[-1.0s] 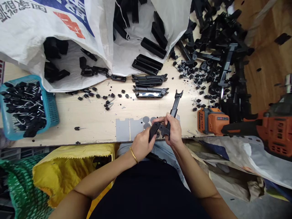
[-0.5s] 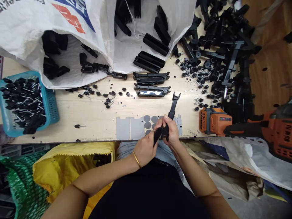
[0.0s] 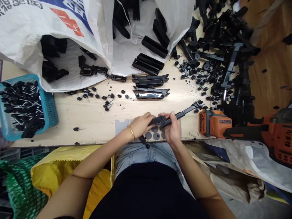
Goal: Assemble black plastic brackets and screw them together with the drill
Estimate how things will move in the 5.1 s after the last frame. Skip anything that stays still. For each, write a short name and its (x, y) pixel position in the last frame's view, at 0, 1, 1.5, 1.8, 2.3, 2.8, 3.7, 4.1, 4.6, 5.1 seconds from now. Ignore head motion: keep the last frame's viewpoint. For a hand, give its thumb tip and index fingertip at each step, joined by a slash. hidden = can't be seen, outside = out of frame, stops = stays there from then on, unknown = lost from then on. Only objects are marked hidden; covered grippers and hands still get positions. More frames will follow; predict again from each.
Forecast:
black hinged plastic bracket: (162, 122) (157, 117) (166, 118) (164, 117) (164, 117) (164, 116) (164, 117) (164, 116) (163, 117) (165, 114)
small black-headed screw: hidden hidden hidden (187, 76) (170, 110) hidden hidden hidden hidden hidden
small black-headed screw: hidden hidden hidden hidden (119, 109) (136, 106) hidden hidden hidden hidden
left hand: (152, 125)/(154, 120) (155, 120)/(155, 112) (162, 119)/(167, 112) (127, 109)/(129, 105) (118, 112)/(119, 106) (137, 107)/(139, 103) (140, 110)/(143, 106) (141, 112)/(142, 109) (138, 114)/(140, 103) (145, 123)/(137, 110)
right hand: (171, 113)/(167, 120) (157, 120)/(156, 112) (184, 83)/(185, 75) (185, 78)/(187, 73) (173, 106)/(174, 104) (169, 116)/(166, 114) (170, 121)/(168, 114) (167, 122)/(166, 112) (165, 122)/(163, 110) (149, 116)/(139, 109)

